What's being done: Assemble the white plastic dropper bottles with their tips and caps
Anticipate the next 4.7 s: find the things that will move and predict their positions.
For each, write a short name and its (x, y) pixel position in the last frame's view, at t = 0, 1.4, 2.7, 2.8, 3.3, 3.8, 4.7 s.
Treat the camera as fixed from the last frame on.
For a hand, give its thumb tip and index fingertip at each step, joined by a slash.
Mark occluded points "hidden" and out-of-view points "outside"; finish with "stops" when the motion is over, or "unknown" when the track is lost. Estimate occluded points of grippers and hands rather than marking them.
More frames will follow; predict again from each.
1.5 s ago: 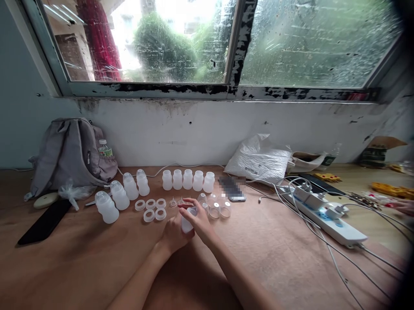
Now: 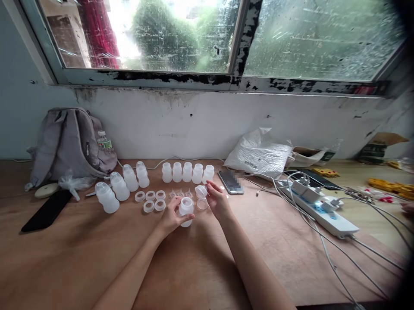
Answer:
white plastic bottle: (186, 213) (156, 175) stops
white screw collar ring: (201, 192) (183, 219) (176, 215) (173, 216) (169, 216) (146, 204) hidden
clear silicone nipple tip: (205, 187) (183, 210) (179, 212) (176, 214) (173, 214) (177, 207) (173, 203)
left hand: (194, 216)/(191, 200) (159, 174)/(157, 167) (180, 222)/(180, 207) (177, 220)/(178, 209) (171, 220)/(175, 208) (151, 206)/(150, 197) (153, 209)/(145, 192)
right hand: (208, 185)/(208, 181) (179, 211)/(182, 210) (180, 210)/(180, 212) (178, 212)/(177, 214) (177, 217)/(173, 212) (178, 210)/(176, 205) (176, 203)/(174, 198)

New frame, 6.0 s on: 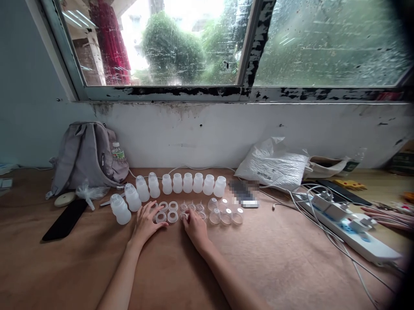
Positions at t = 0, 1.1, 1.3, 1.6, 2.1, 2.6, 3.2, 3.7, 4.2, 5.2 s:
white plastic bottle: (154, 187) (154, 187) (154, 187) (154, 188) (181, 230) (188, 235) (176, 239) (183, 236) (188, 243) (191, 248)
white screw collar ring: (153, 180) (153, 180) (156, 184) (162, 190) (174, 201) (187, 215) (185, 218) (187, 215) (197, 220) (197, 224)
clear plastic dome cap: (152, 176) (152, 176) (156, 179) (162, 184) (173, 195) (188, 208) (189, 208) (190, 204) (201, 210) (244, 230)
left hand: (165, 223)/(163, 207) (163, 199)/(159, 189) (157, 179)/(152, 170) (158, 181)/(156, 176) (181, 225)/(183, 214) (196, 231)/(192, 223) (177, 230)/(192, 230) (190, 233)/(192, 225) (192, 239)/(199, 234) (199, 244)/(199, 237)
right hand: (186, 217)/(184, 214) (188, 216)/(185, 212) (187, 220)/(183, 215) (188, 223)/(183, 218) (199, 216)/(195, 209) (189, 213)/(189, 204) (192, 209)/(189, 203) (188, 207)/(188, 199) (203, 212)/(197, 201) (243, 229)/(248, 224)

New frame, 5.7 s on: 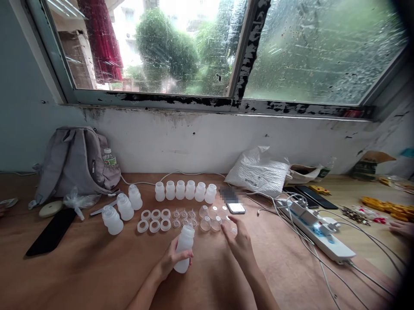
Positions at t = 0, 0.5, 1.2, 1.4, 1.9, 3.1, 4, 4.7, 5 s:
white plastic bottle: (184, 252) (182, 254) (173, 255) (176, 255) (182, 258) (180, 236) (151, 189) (150, 194) (151, 194)
white screw collar ring: (188, 232) (186, 232) (179, 229) (183, 230) (190, 233) (197, 220) (191, 229) (183, 243) (182, 243)
clear silicone nipple tip: (190, 224) (186, 222) (181, 220) (185, 221) (192, 225) (201, 215) (194, 224) (183, 237) (183, 239)
clear plastic dome cap: (230, 228) (232, 236) stops
left hand: (192, 253)/(191, 245) (191, 253)/(189, 253) (173, 248)/(185, 250) (177, 249)/(189, 251) (183, 255)/(194, 255) (186, 246)/(181, 227) (156, 186)/(153, 180) (151, 192)/(149, 184) (152, 192)/(151, 181)
right hand: (223, 226)/(228, 218) (178, 228)/(179, 221) (187, 230)/(184, 216) (194, 220)/(191, 221) (193, 223)/(195, 225) (205, 215)/(203, 213) (195, 221)/(193, 222) (185, 236)/(181, 238) (184, 242)/(181, 237)

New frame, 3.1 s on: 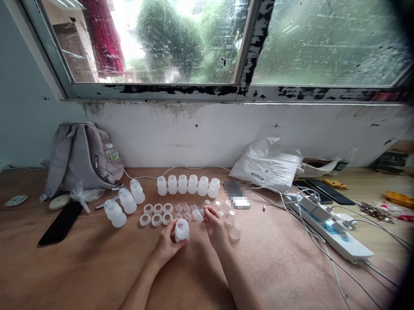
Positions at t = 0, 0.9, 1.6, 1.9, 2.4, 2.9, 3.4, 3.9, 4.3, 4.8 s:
white plastic bottle: (181, 231) (151, 184) (152, 188) stops
white screw collar ring: (198, 215) (191, 224) (184, 237) (182, 237) (181, 231) (173, 240) (143, 237) (141, 233) stops
clear silicone nipple tip: (202, 210) (194, 219) (184, 231) (183, 233) (183, 229) (178, 236) (180, 228) stops
left hand: (187, 241)/(182, 221) (156, 180)/(153, 174) (152, 187)/(151, 179) (153, 186)/(152, 175) (180, 233)/(181, 216) (177, 245)/(176, 234) (145, 239)/(143, 231) (142, 236)/(139, 226) (144, 236)/(139, 224) (138, 184)/(135, 175)
right hand: (207, 210)/(205, 208) (196, 216)/(194, 217) (186, 231)/(182, 232) (185, 236)/(182, 231) (186, 230)/(183, 229) (183, 238)/(178, 237) (182, 231)/(180, 226) (183, 230)/(181, 225) (184, 228)/(182, 224) (185, 226)/(183, 223)

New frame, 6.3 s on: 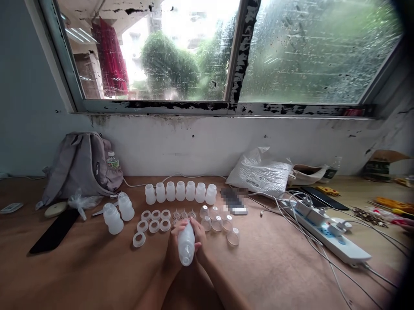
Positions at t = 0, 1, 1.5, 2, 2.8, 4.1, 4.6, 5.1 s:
white plastic bottle: (186, 239) (188, 253) (188, 255) (194, 248) (162, 268) (176, 249) (180, 256) (175, 262)
white screw collar ring: (186, 253) (191, 229) (195, 232) (196, 235) (167, 242) (177, 229) (182, 236) (182, 236)
clear silicone nipple tip: hidden hidden hidden hidden (169, 237) (177, 222) (180, 226) (183, 229)
clear plastic dome cap: (186, 259) (192, 219) (198, 223) (200, 225) (226, 218) hidden (222, 237) (222, 237)
left hand: (198, 247)/(185, 229) (189, 244)/(201, 239) (192, 249)/(200, 249) (203, 256)/(199, 233) (166, 262)/(174, 255) (184, 248)/(181, 241) (190, 255)/(186, 254) (180, 256)/(185, 250)
right hand: (190, 221)/(184, 226) (195, 217)/(190, 216) (192, 223)/(192, 227) (195, 221)/(194, 223) (228, 206)/(225, 210) (190, 232)/(191, 220) (174, 229)/(174, 227) (178, 237)/(174, 224)

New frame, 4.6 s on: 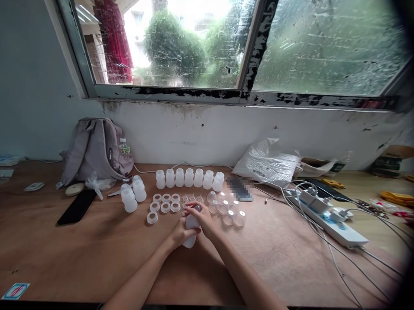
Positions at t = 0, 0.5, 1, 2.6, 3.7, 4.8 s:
white plastic bottle: (191, 232) (189, 234) (188, 233) (174, 215) (153, 183) (152, 181)
white screw collar ring: (193, 214) (194, 214) (194, 214) (201, 224) (200, 224) (192, 231)
clear silicone nipple tip: (193, 205) (196, 208) (197, 206) (203, 218) (200, 221) (194, 229)
left hand: (201, 230)/(198, 229) (193, 229)/(198, 226) (194, 225)/(198, 222) (172, 212)/(174, 202) (156, 178)/(154, 173) (194, 238)/(195, 227)
right hand: (188, 208)/(187, 206) (193, 213)/(187, 203) (201, 202)/(200, 207) (203, 214)/(204, 219) (199, 226)/(197, 220) (200, 233)/(197, 228)

